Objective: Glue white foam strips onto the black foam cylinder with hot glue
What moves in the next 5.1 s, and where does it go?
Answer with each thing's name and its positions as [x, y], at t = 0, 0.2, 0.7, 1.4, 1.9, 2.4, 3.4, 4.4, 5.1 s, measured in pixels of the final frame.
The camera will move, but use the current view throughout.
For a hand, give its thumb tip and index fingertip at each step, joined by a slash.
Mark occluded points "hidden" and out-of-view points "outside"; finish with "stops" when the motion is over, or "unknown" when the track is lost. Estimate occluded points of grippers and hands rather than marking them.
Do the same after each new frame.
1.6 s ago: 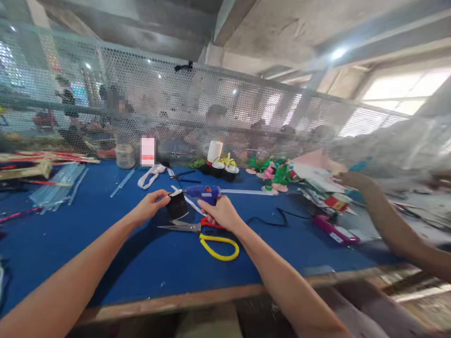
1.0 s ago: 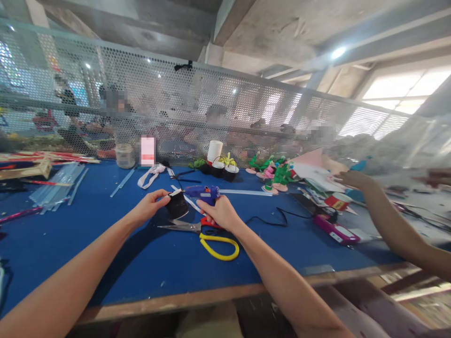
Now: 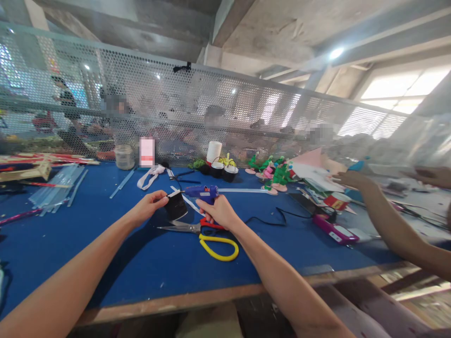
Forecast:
black foam cylinder with white top: [176, 206] [176, 205] [179, 205] [180, 211] [182, 210] [180, 211] [184, 215] [178, 218] [182, 207]
blue hot glue gun: [202, 192] [205, 191] [217, 192] [220, 199] [220, 199] [220, 199] [220, 199] [220, 199] [215, 198]
left hand: [171, 198]/[167, 203] [171, 198]/[167, 203] [177, 202]/[173, 203] [180, 210]/[186, 208] [180, 209]/[182, 211] [181, 208]/[183, 211] [177, 203]/[173, 208] [184, 210]/[181, 208] [181, 202]/[175, 205]
right hand: [196, 202]/[203, 213] [198, 200]/[201, 210] [215, 192]/[218, 203] [179, 201]/[182, 208] [190, 197]/[186, 204] [185, 202]/[186, 206] [194, 196]/[197, 200] [187, 204]/[191, 208] [216, 192]/[220, 197]

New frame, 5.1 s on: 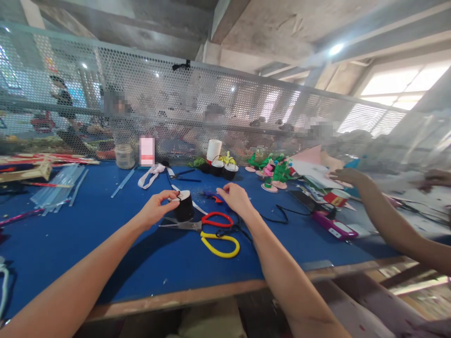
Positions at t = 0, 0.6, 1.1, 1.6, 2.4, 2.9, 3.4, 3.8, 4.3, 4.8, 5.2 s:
blue hot glue gun: [216, 196] [218, 185] [203, 191] [198, 198] [198, 196] [203, 193] stops
right hand: [217, 190]/[221, 196] [220, 195]/[221, 191] [198, 202]/[202, 206] [199, 204]/[199, 207] [199, 204]/[199, 207] [200, 202]/[203, 208] [201, 201]/[205, 209] [201, 201]/[206, 211] stops

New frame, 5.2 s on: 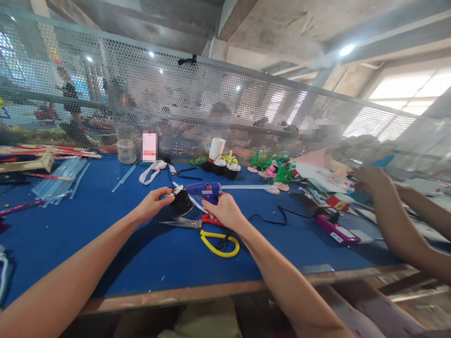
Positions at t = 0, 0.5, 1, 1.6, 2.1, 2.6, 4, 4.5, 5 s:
black foam cylinder with white top: [182, 202] [181, 201] [182, 202] [182, 200] [182, 201] [181, 200] [187, 206] [189, 212] [186, 212]
blue hot glue gun: [206, 190] [204, 191] [205, 190] [207, 188] [207, 188] [216, 181] [225, 196] stops
left hand: [177, 197]/[174, 199] [177, 196]/[173, 200] [177, 196]/[173, 200] [177, 196]/[172, 200] [178, 196]/[172, 200] [178, 195]/[173, 199] [182, 201]/[181, 202] [185, 202]/[181, 207] [180, 201]/[179, 204]
right hand: [202, 201]/[207, 210] [200, 202]/[204, 211] [201, 202]/[205, 211] [204, 199]/[207, 206] [204, 200]/[207, 207] [208, 192]/[210, 197] [200, 190]/[201, 194] [199, 193]/[201, 195] [196, 196]/[201, 199]

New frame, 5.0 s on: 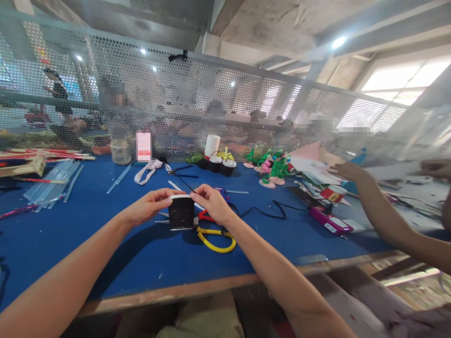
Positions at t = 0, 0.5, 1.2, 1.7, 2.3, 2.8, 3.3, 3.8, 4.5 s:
black foam cylinder with white top: [181, 211] [180, 211] [180, 208] [179, 210] [183, 206] [180, 206] [176, 199] stops
blue hot glue gun: [221, 193] [221, 193] [221, 193] [221, 193] [214, 192] [214, 191] [205, 183] [195, 193] [194, 195]
left hand: [175, 200]/[174, 204] [182, 206]/[182, 201] [182, 206]/[180, 203] [184, 207]/[181, 208] [181, 199]/[173, 201] [176, 203]/[170, 203] [173, 196]/[167, 198] stops
right hand: [191, 195]/[196, 197] [189, 199]/[191, 202] [189, 200]/[191, 202] [185, 204]/[187, 208] [216, 194]/[220, 197] [219, 199]/[223, 198] [201, 193]/[202, 195] [194, 200]/[193, 200] [195, 201]/[196, 206]

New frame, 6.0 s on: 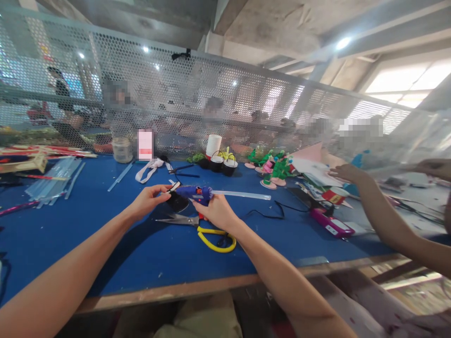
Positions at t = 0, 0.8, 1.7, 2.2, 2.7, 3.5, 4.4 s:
blue hot glue gun: [196, 193] [203, 188] [195, 195] [197, 194] [204, 186] [212, 191] [212, 192]
left hand: [175, 195]/[167, 199] [174, 195]/[166, 199] [175, 194]/[167, 199] [175, 196]/[167, 199] [174, 196]/[166, 199] [175, 200]/[174, 202] [179, 202]/[176, 204]
right hand: [195, 201]/[200, 210] [199, 196]/[205, 206] [194, 202]/[196, 210] [194, 203]/[199, 209] [199, 196]/[205, 205] [216, 189]/[220, 195] [198, 191]/[199, 197]

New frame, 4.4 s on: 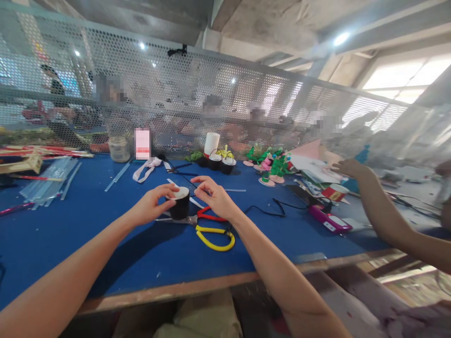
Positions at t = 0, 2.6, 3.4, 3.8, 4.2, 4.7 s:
blue hot glue gun: [209, 191] [212, 190] [197, 187] [195, 190] stops
left hand: [176, 201]/[174, 204] [174, 194]/[168, 197] [169, 191]/[166, 194] stops
right hand: [195, 190]/[197, 195] [215, 193]/[216, 190] [194, 196]/[199, 203] [194, 197]/[194, 199] stops

